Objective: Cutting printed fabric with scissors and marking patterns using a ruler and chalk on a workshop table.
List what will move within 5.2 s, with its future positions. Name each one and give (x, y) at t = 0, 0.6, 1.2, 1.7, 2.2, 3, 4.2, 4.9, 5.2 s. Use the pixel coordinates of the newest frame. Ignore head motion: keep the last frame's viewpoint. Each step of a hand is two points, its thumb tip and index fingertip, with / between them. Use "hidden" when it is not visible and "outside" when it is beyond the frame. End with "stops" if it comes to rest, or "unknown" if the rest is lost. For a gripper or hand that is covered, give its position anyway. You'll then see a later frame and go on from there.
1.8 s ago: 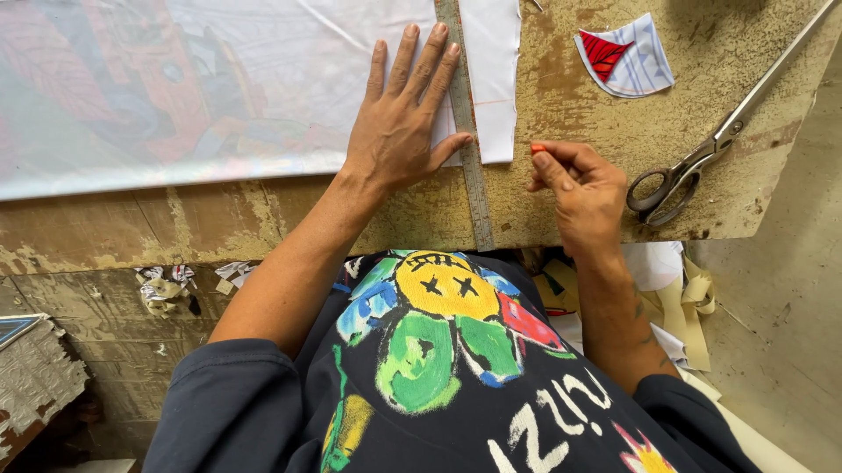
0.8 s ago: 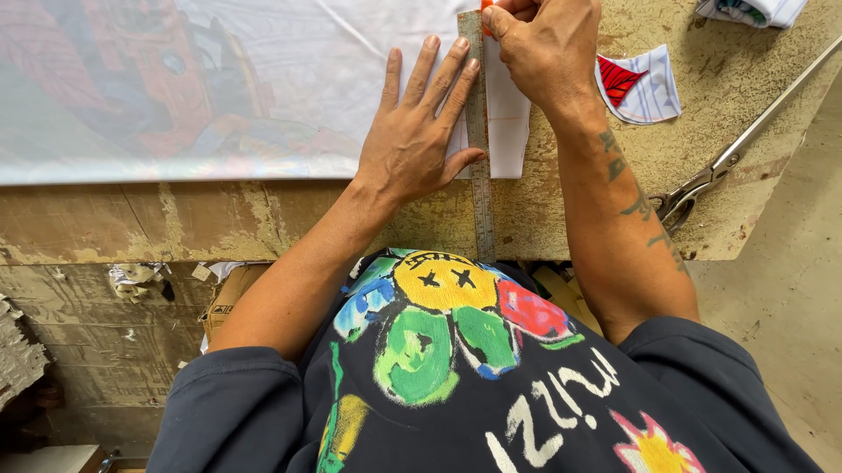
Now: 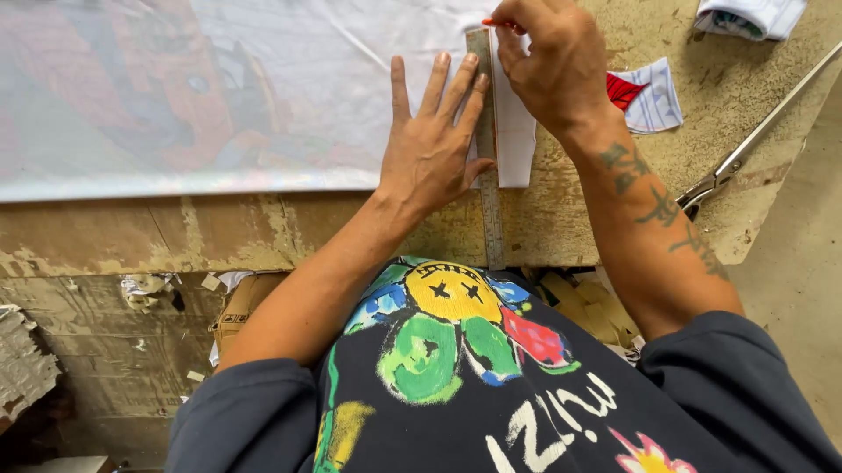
metal ruler: (487, 146) (481, 147) (474, 153) (474, 146) (429, 148) (359, 157) (406, 159) (490, 50) (488, 54)
orange tailor's chalk: (491, 22) (571, 148) hidden hidden hidden (426, 154) hidden hidden (599, 85)
left hand: (494, 164)/(488, 76) (488, 165)/(489, 70) (481, 169)/(485, 76) (478, 169)/(484, 74) (432, 173)/(433, 91) (363, 166)/(356, 83) (414, 171)/(378, 87) (422, 128)/(395, 75) (428, 120)/(391, 70)
right hand: (505, 28)/(502, 23) (581, 140)/(575, 134) (458, 242)/(481, 226) (461, 223)/(481, 212) (421, 237)/(438, 224) (426, 159)/(433, 135) (459, 229)/(454, 240) (569, 55)/(580, 27) (563, 63)/(573, 34)

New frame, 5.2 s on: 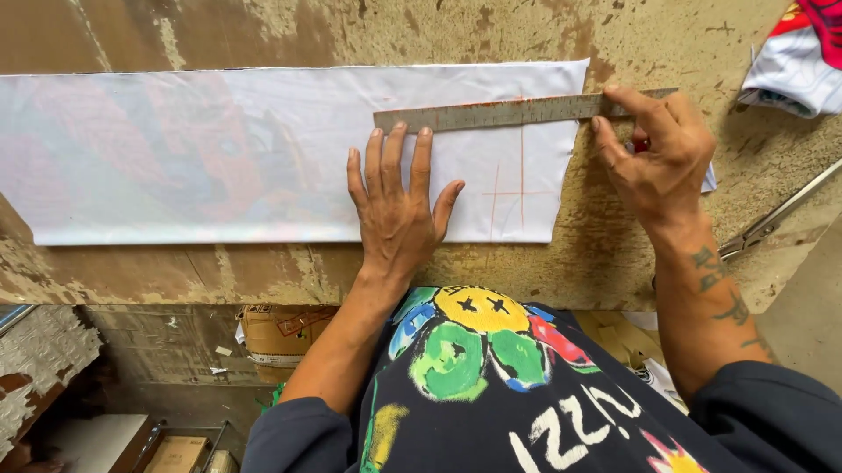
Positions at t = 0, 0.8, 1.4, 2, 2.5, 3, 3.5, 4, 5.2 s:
metal ruler: (526, 112) (523, 109) (541, 106) (527, 109) (530, 109) (538, 115) (575, 83) (350, 146) (345, 128)
orange tailor's chalk: (641, 145) (648, 116) (419, 105) (369, 105) (371, 106) hidden hidden hidden (358, 61)
left hand: (461, 177)/(426, 133) (470, 180)/(441, 127) (481, 182)/(440, 125) (478, 183)/(433, 128) (480, 189)/(434, 131) (487, 197)/(450, 130) (438, 240)/(421, 190) (354, 179)/(338, 115) (356, 166)/(345, 87)
right hand: (604, 116)/(618, 90) (645, 117)/(666, 89) (429, 102)/(425, 97) (383, 97)/(374, 99) (383, 95)/(381, 100) unknown

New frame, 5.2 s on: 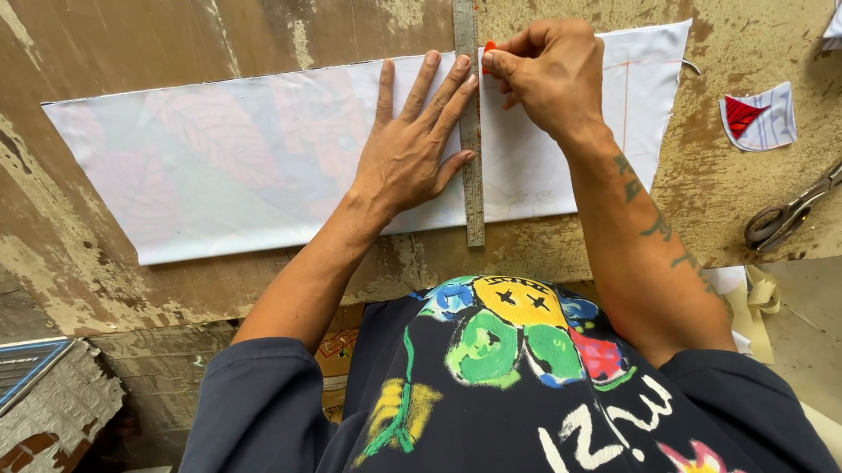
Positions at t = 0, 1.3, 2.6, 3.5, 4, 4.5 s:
metal ruler: (470, 118) outside hidden hidden hidden hidden
orange tailor's chalk: (489, 53) (675, 81) (643, 122) (568, 134) (518, 114) hidden
left hand: (480, 153)/(477, 78) (613, 237)/(608, 200) (725, 125)/(688, 108) (727, 115)/(681, 110) (723, 121)/(678, 112) (746, 127)/(714, 99)
right hand: (480, 53)/(491, 64) (679, 87)/(678, 67) (650, 119)/(658, 114) (572, 136)/(581, 129) (522, 95)/(525, 107) outside

